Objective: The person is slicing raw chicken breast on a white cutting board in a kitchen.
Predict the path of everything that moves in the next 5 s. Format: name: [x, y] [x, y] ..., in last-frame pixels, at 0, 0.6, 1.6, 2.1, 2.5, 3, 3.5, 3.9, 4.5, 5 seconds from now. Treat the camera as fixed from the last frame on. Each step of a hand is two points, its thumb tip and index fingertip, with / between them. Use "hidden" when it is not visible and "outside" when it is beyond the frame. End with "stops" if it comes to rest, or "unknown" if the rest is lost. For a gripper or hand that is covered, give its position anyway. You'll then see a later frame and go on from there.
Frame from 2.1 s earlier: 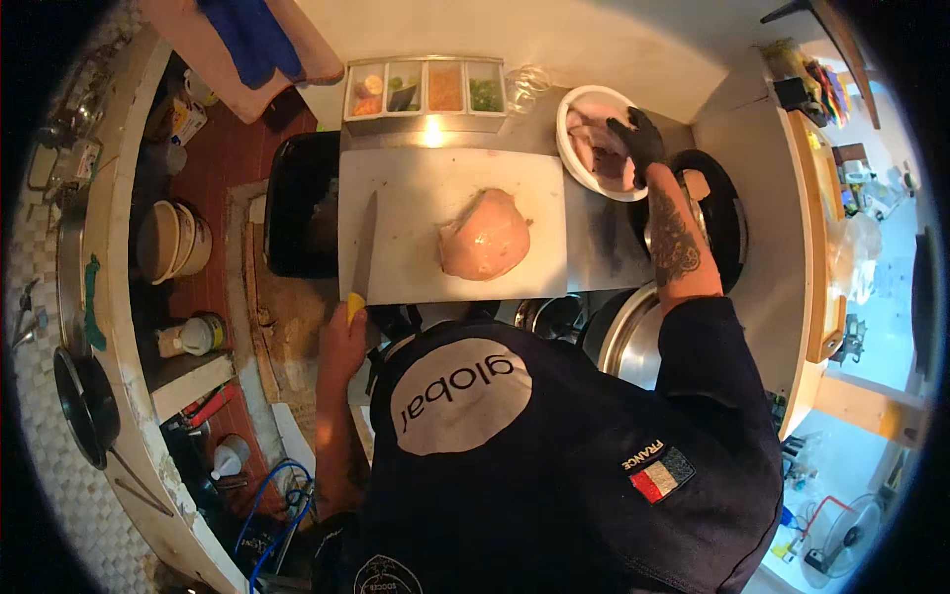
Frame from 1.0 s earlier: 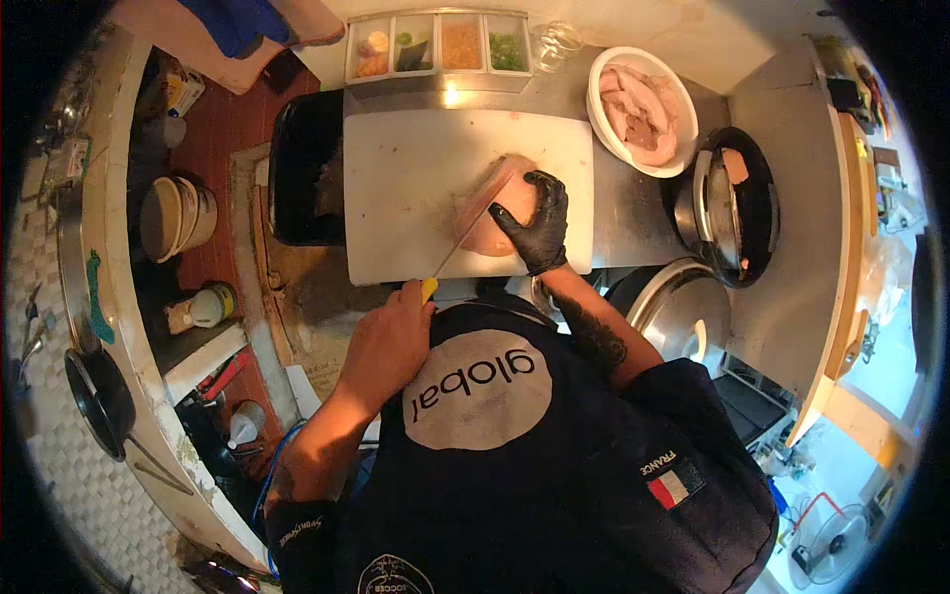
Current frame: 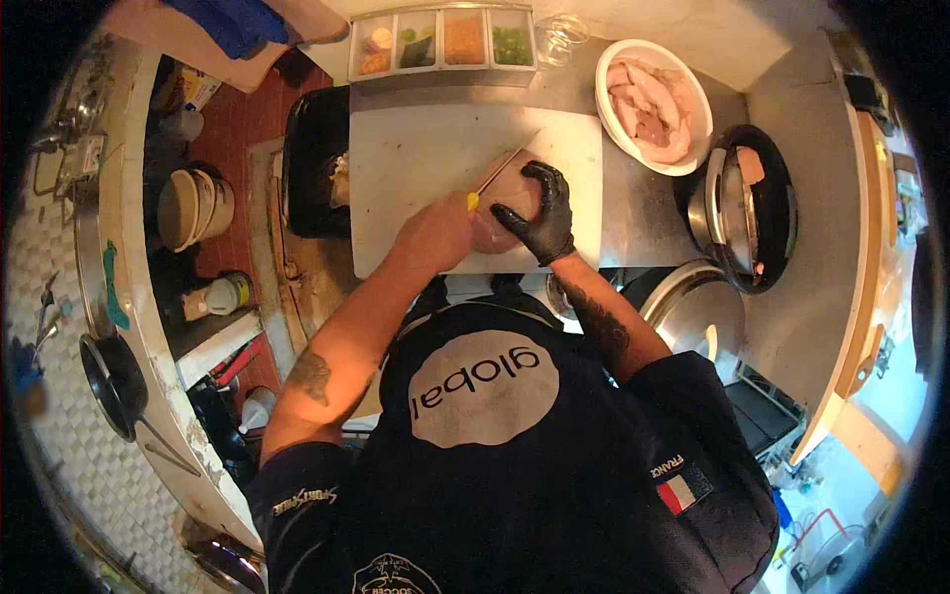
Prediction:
yellow-handled knife: [497, 174] [463, 226] [372, 217] [435, 210] [384, 213] [356, 223] [463, 240] [464, 243] [485, 218] [494, 203]
large chunk of chicken breast: [508, 199] [506, 204] [493, 235] [493, 235] [493, 235] [493, 235] [492, 230] [500, 212] [499, 208] [512, 204]
small chicken slice: hidden [474, 185] [473, 139] [634, 92] hidden hidden hidden hidden hidden hidden
tiny chicken scrap: hidden hidden [456, 222] [456, 222] [451, 210] [595, 101] hidden hidden hidden hidden
left hand: [469, 217]/[456, 211] [437, 273]/[421, 270] [379, 273]/[384, 284] [419, 269]/[407, 269] [387, 268]/[384, 271] [366, 284]/[371, 288] [441, 293]/[431, 275] [440, 301]/[431, 274] [460, 273]/[446, 266] [470, 253]/[456, 247]
right hand: [499, 210]/[530, 172] [506, 213]/[539, 175] [494, 153]/[468, 126] [644, 88]/[665, 52] [464, 233]/[450, 200] [589, 109]/[590, 91] [536, 198]/[562, 159] [508, 203]/[550, 174] stops

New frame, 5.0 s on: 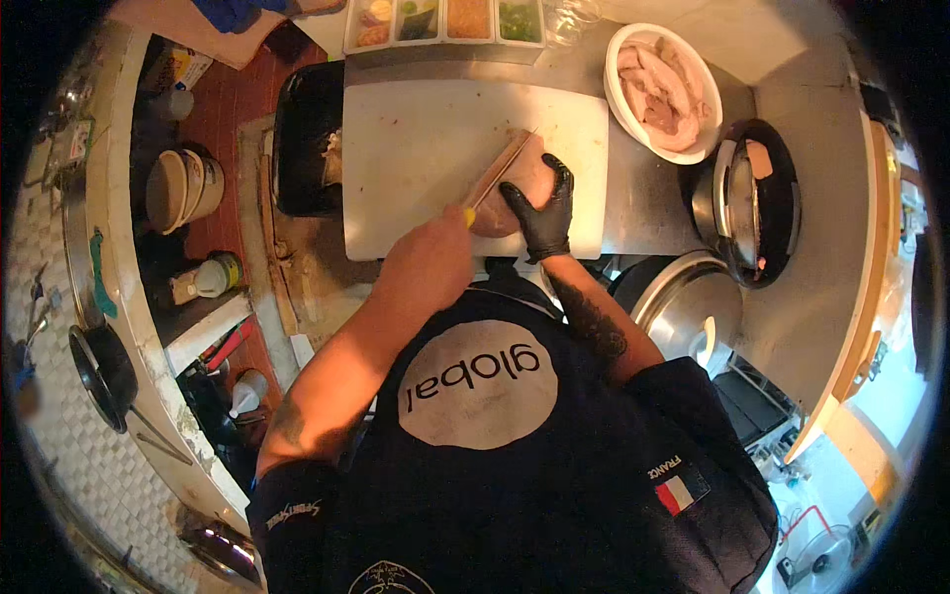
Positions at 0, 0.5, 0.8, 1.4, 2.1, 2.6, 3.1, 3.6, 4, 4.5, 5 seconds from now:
yellow-handled knife: [491, 184] [482, 190] [495, 170] [476, 198] [360, 175] [332, 205] [389, 197] [350, 249] [434, 188] [465, 229] [463, 231]
large chunk of chicken breast: [514, 187] [506, 185] [507, 186] [504, 191] [504, 211] [504, 211] [504, 211] [526, 194] [512, 188] [502, 185] [501, 185]
curved chicken slice: hidden hidden hidden [462, 166] [458, 171] [397, 129] [384, 111] stops
left hand: [466, 237]/[451, 230] [450, 252]/[440, 244] [461, 226]/[456, 215] [449, 256]/[435, 253] [364, 236]/[363, 246] [353, 262]/[357, 274] [384, 260]/[372, 257] [319, 318]/[306, 309] [403, 262]/[393, 256] [444, 288]/[427, 278] [443, 292]/[426, 289]
right hand: [505, 188]/[548, 159] [504, 190]/[546, 158] [504, 187]/[546, 156] [508, 190]/[548, 158] [485, 162]/[463, 138] [411, 106]/[383, 88] [580, 150]/[579, 138] [536, 203]/[548, 180] [505, 188]/[520, 169] [504, 181]/[522, 161] [508, 178]/[527, 160]

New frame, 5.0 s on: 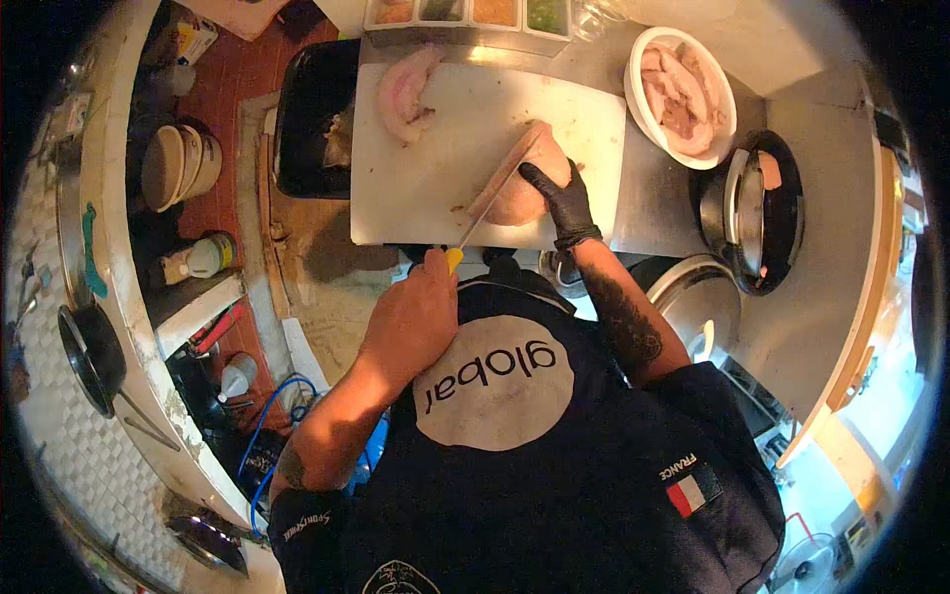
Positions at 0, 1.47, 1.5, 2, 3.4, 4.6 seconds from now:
yellow-handled knife: [479, 218] [502, 185] [505, 179] [511, 169] [370, 208] [479, 194]
long curved chicken slice: hidden hidden hidden [501, 151] [426, 107] [419, 97]
left hand: [455, 279]/[437, 276] [476, 238]/[461, 231] [478, 233]/[463, 227] [486, 223]/[470, 215] [382, 264]/[372, 266] [448, 265]/[428, 258]
right hand: [525, 169]/[542, 153] [529, 168]/[553, 152] [528, 167]/[553, 152] [529, 167]/[552, 149] [444, 88]/[430, 78] [526, 164]/[538, 145]

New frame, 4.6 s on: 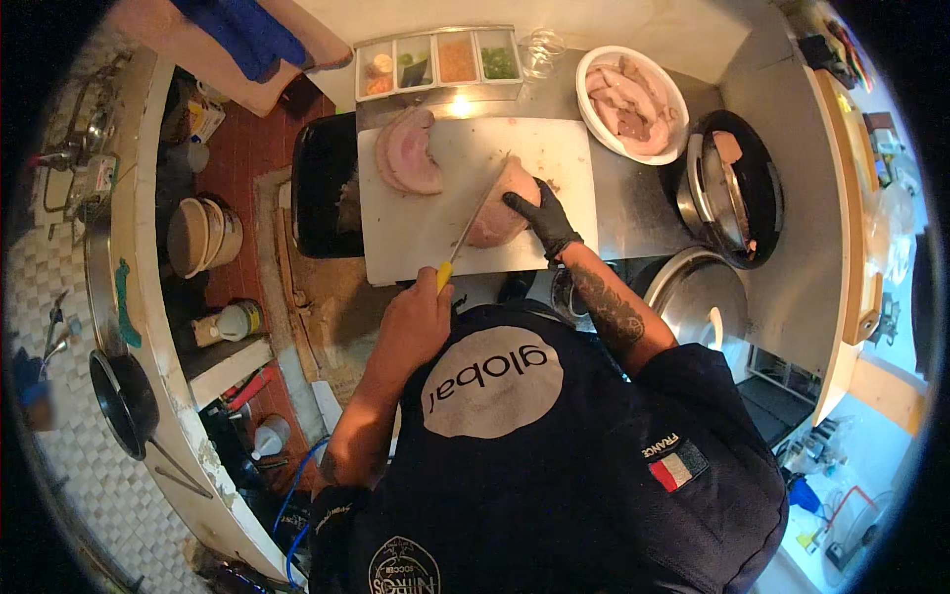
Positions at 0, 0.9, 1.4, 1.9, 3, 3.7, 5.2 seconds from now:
yellow-handled knife: [469, 226] [486, 202] [483, 210] [483, 202] [422, 242] [487, 199] [333, 337]
large chunk of chicken breast: [502, 205] [502, 204] [503, 205] [502, 202] [511, 212] [516, 222] [517, 220]
long curved chicken slice: [410, 153] [410, 153] [410, 153] [410, 153] [410, 153] [410, 153] [444, 171]
left hand: [451, 291]/[434, 288] [469, 252]/[454, 250] [464, 265]/[450, 261] [467, 257]/[456, 251] [404, 302]/[391, 297] [476, 250]/[459, 247] [358, 381]/[360, 385]
right hand: [509, 197]/[519, 181] [498, 200]/[514, 185] [498, 202]/[520, 185] [492, 201]/[515, 181] [517, 184]/[528, 166] [506, 184]/[514, 172] [457, 169]/[451, 168]

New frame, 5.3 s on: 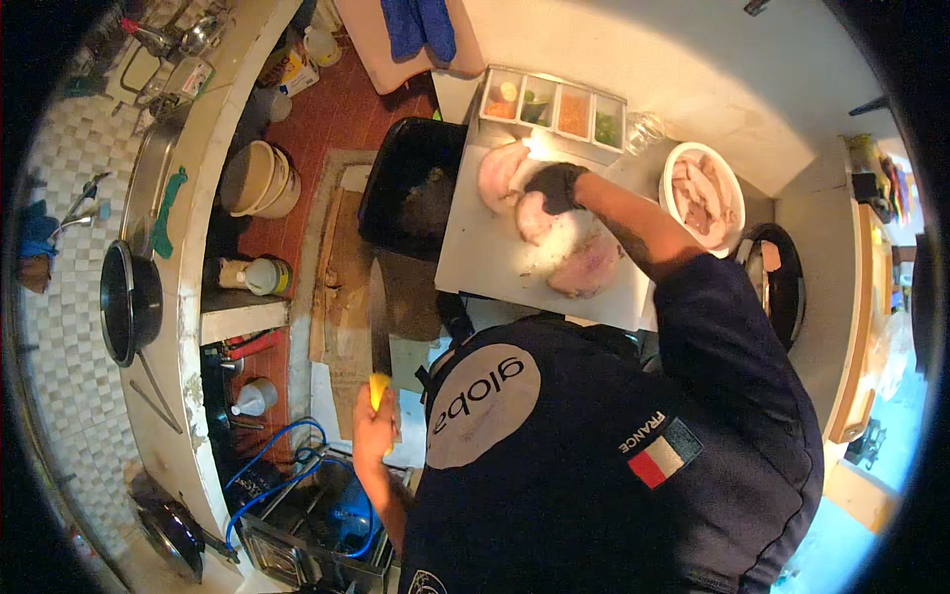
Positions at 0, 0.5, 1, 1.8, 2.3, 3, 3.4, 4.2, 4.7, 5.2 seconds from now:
yellow-handled knife: [378, 334] [356, 262] [464, 225] [483, 275] [494, 282] [480, 296] [505, 285] [434, 218] [426, 226] [442, 223]
long curved chicken slice: [534, 215] [562, 210] [555, 236] [548, 210] stops
wide chicken slice: [573, 229] [573, 229] [573, 229] [507, 235] [494, 234] [507, 241] [494, 236] [485, 236] [494, 236] [700, 179]
left hand: [390, 391]/[390, 395] [333, 333]/[319, 325] [457, 280]/[456, 285] [453, 323]/[441, 321] [464, 323]/[449, 323] [449, 343]/[433, 342] [480, 327]/[465, 328] [426, 272]/[422, 282] [421, 289]/[425, 293] [437, 289]/[437, 297]
right hand: [541, 223]/[537, 225] [567, 205]/[571, 183] [543, 220]/[533, 200] [515, 249]/[523, 230] [528, 247]/[531, 236] [544, 254]/[546, 243] [545, 252]/[545, 239] [497, 255]/[503, 224] [507, 241]/[509, 225] [690, 187]/[700, 173]

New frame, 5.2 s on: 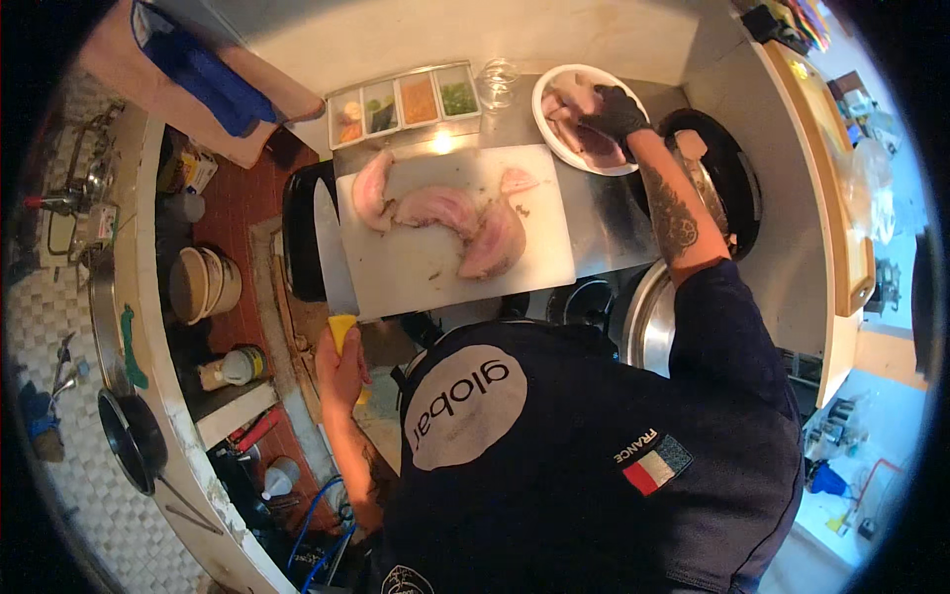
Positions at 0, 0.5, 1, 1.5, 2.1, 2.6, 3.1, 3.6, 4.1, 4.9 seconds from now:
yellow-handled knife: [332, 267] [338, 282] [348, 283] [377, 298] [387, 275] [392, 280] [351, 277] [402, 282] [334, 271] [321, 274]
long curved chicken slice: [438, 208] [438, 208] [438, 208] [428, 216] [435, 230] [431, 221] [390, 191] [383, 227] [379, 240] [367, 199]
left hand: [352, 329]/[357, 335] [358, 341]/[359, 345] [366, 343]/[363, 349] [385, 358]/[378, 361] [389, 335]/[381, 332] [395, 338]/[387, 339] [365, 336]/[363, 341] [399, 331]/[389, 329] [367, 324]/[366, 331] [333, 331]/[333, 333]
right hand: [572, 114]/[579, 95] [508, 192]/[503, 174] [518, 136]/[524, 102] [442, 217]/[445, 194] [455, 225]/[442, 212] [446, 213]/[449, 192] [410, 203]/[399, 193] [542, 212]/[548, 197] [381, 222]/[364, 203] [420, 148]/[415, 124]

